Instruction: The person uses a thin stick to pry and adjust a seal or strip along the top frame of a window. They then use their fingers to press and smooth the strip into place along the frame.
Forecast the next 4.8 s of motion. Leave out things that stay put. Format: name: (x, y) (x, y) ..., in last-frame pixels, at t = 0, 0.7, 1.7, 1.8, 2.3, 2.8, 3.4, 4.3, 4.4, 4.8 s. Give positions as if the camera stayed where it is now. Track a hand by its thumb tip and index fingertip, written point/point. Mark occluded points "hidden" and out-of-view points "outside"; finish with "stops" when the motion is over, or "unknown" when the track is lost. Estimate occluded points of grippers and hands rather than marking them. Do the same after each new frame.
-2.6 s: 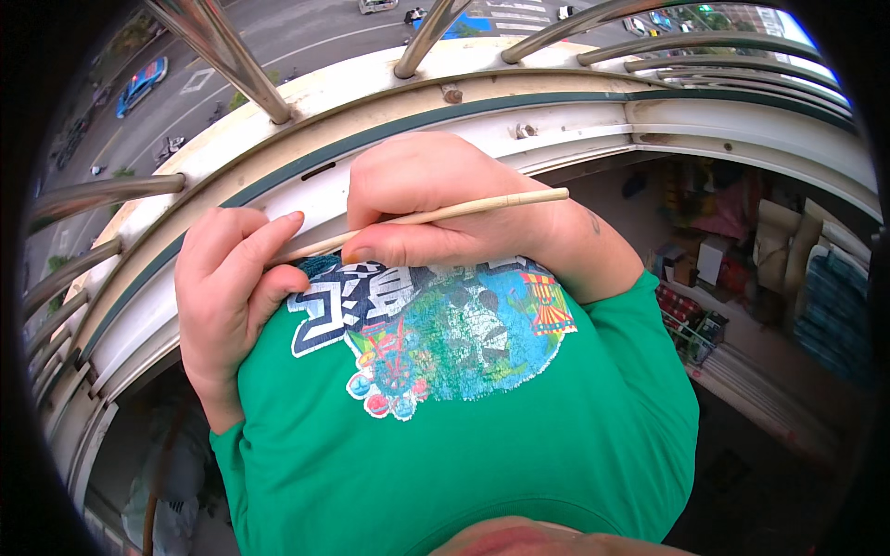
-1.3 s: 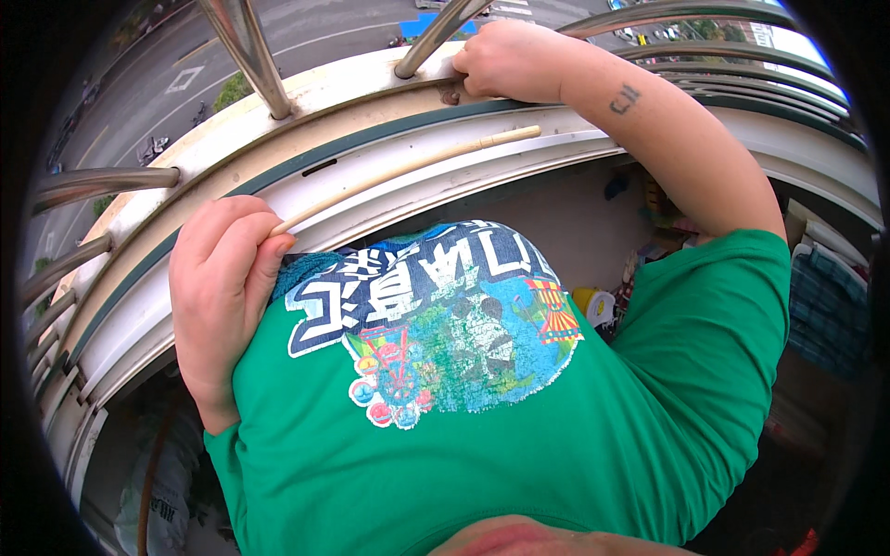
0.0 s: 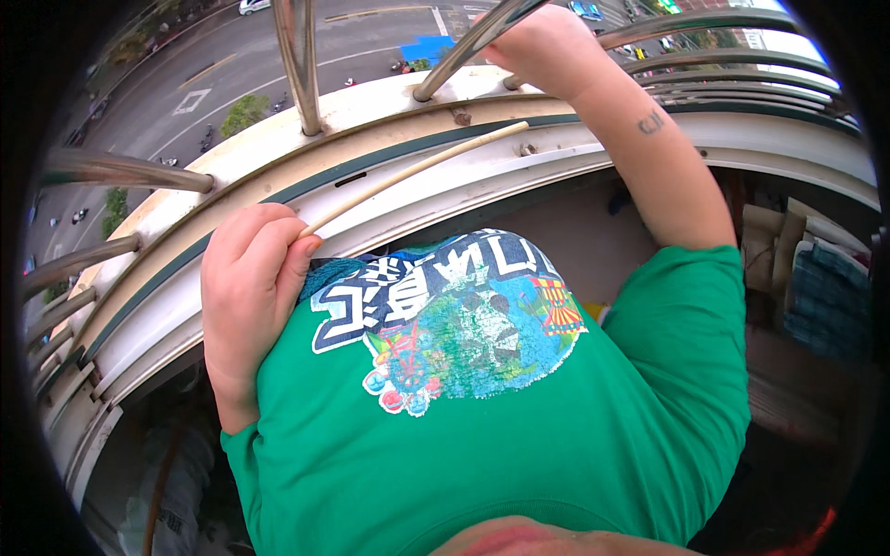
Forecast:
thin wooden stick: (403, 175) (333, 196) (255, 227) (260, 235) (161, 373) (144, 364) (207, 265) (237, 251) (243, 258) (211, 201)
blue and red patterned cloth: (334, 271) (334, 271) (334, 271) (334, 271) (334, 271) (334, 271) (334, 271) (334, 271) (334, 271) (319, 312)
left hand: (316, 239)/(299, 236) (289, 228)/(271, 216) (281, 238)/(264, 223) (273, 241)/(256, 231) (150, 350)/(132, 357) (133, 347)/(125, 355) (219, 246)/(187, 229) (263, 230)/(209, 218) (263, 231)/(204, 225) (326, 281)/(278, 251)
right hand: (490, 45)/(487, 34) (387, 199)/(365, 201) (329, 255)/(287, 248) (332, 270)/(278, 259) (335, 250)/(284, 242) (310, 237)/(275, 233) (309, 229)/(256, 230) (303, 258)/(257, 254) (295, 265)/(250, 260) (251, 193)/(211, 212)

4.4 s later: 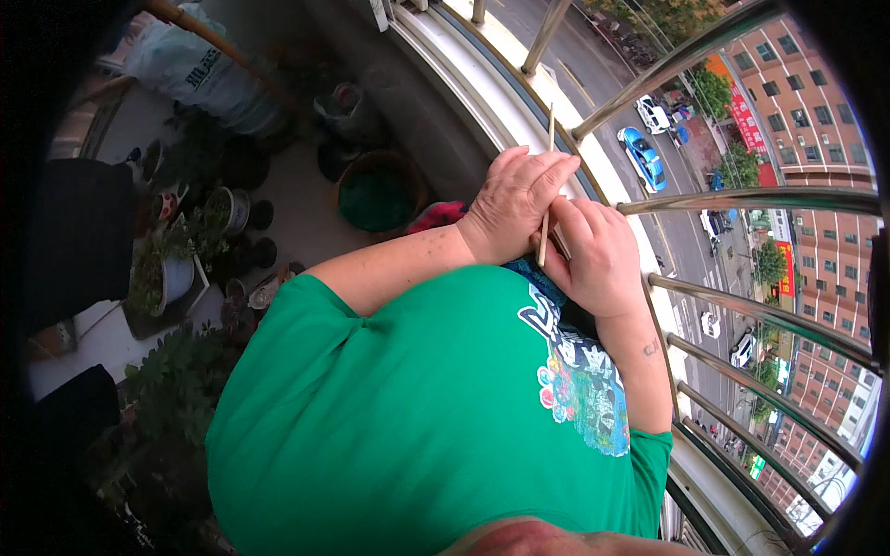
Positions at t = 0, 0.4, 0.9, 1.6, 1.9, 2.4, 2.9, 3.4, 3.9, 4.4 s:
thin wooden stick: (547, 192) (612, 177) (431, 140) (399, 182) (414, 165) (438, 146) (453, 129) (392, 134) (316, 155) (353, 17)
blue and red patterned cloth: (515, 264) (510, 257) (385, 211) (401, 389) (420, 403) (416, 442) (385, 503) (371, 484) hidden hidden
left hand: (560, 206)/(575, 159) (520, 262)/(537, 217) (378, 208)/(374, 190) (376, 401)/(387, 395) (400, 417)/(408, 410) (407, 451)/(418, 446) (401, 514)/(403, 499) (354, 374)/(358, 368) (282, 144)/(297, 121) (348, 21)/(347, 16)
right hand: (546, 238)/(554, 201) (614, 207)/(606, 178) (463, 159)/(446, 149) (433, 167)/(416, 163) (430, 152)/(423, 151) (444, 142)/(438, 137) (454, 123)/(454, 119) (427, 150)/(416, 136) (370, 222)/(346, 188) (417, 47)/(417, 37)

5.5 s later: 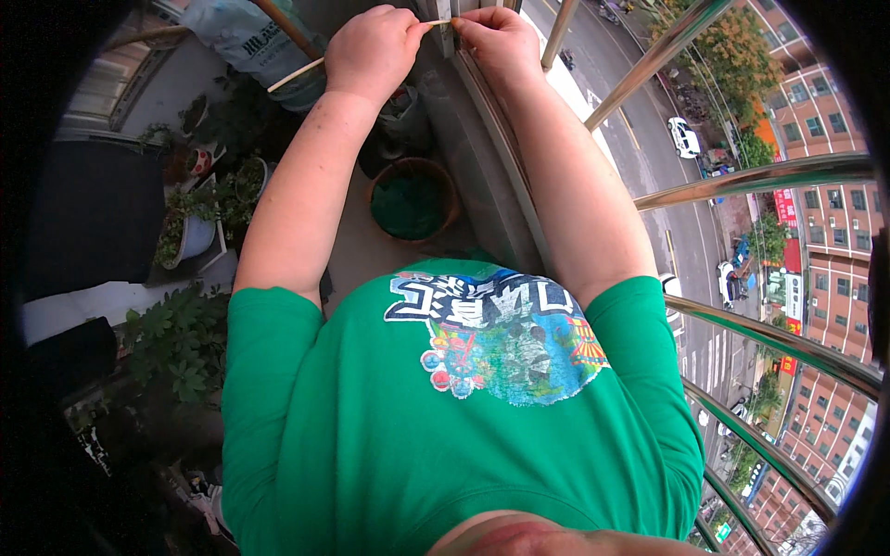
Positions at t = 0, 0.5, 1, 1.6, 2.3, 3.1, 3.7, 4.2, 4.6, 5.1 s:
thin wooden stick: (359, 47) (424, 36) (444, 49) (415, 80) (393, 81) (420, 80) (424, 108) (445, 117) (458, 118) (462, 123)
left hand: (423, 42)/(405, 27) (423, 41)/(410, 42) (436, 68)/(440, 67) (396, 98)/(398, 88) (396, 85)/(408, 81) (416, 92)/(423, 88) (427, 100)/(441, 110) (444, 100)/(459, 106) (461, 111)/(474, 116) (462, 112)/(475, 120)
right hand: (454, 32)/(455, 19) (460, 27)/(462, 28) (442, 58)/(447, 66) (440, 42)/(453, 33) (410, 117)/(410, 120) (418, 61)/(425, 72) (424, 64)/(437, 75) (443, 67)/(459, 67) (450, 54)/(463, 57) (446, 58)/(461, 60)

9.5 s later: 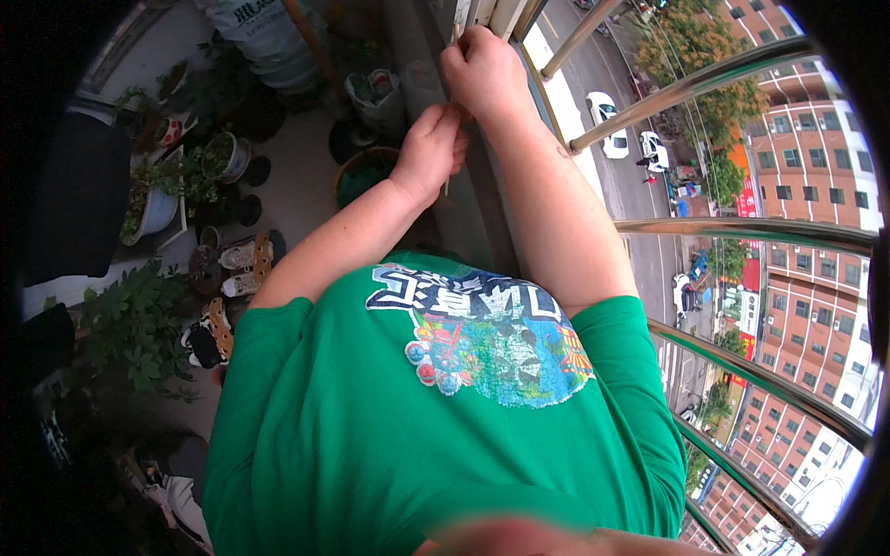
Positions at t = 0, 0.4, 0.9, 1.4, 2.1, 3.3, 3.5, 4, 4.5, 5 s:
right hand: (451, 48)/(462, 49) (447, 41)/(458, 43) (452, 39)/(465, 41) (450, 42)/(463, 45) (452, 38)/(464, 41) (452, 38)/(464, 44) (452, 30)/(465, 36) (451, 32)/(462, 38) (448, 33)/(460, 39) (452, 41)/(460, 47)

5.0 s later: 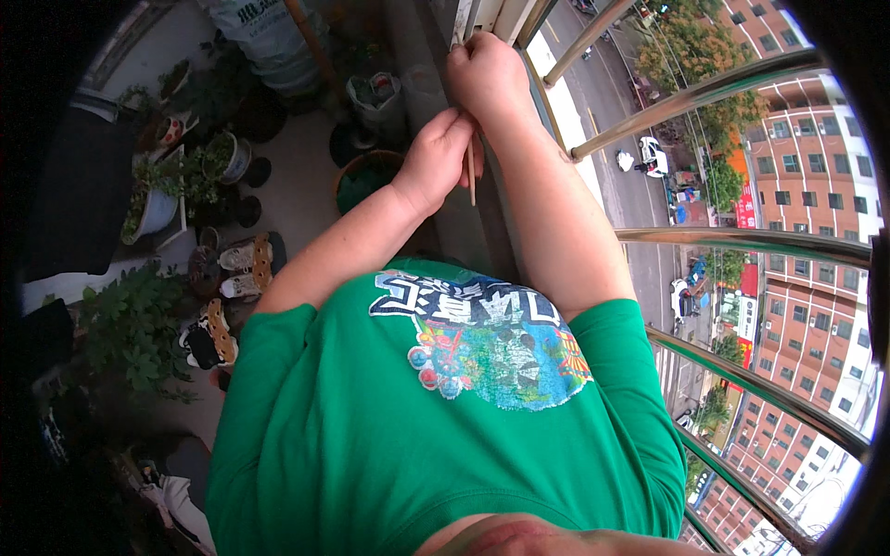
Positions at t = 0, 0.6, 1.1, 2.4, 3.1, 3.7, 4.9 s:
thin wooden stick: (469, 128) (475, 129) (469, 122) (547, 39) (652, 236) (706, 308) (676, 316)
white-framed sliding window sash: (452, 17) (452, 17) (452, 17) outside hidden outside (611, 120)
left hand: (468, 111)/(484, 133) (474, 113)/(487, 134) (471, 112)/(486, 129) outside (562, 45)/(589, 38) (592, 94)/(629, 92) (564, 172)/(565, 165)
right hand: (458, 46)/(465, 52) (457, 49)/(468, 53) (455, 44)/(467, 50) (536, 32)/(544, 40) (663, 223)/(660, 218) (691, 319)/(703, 312) (683, 315)/(685, 309)

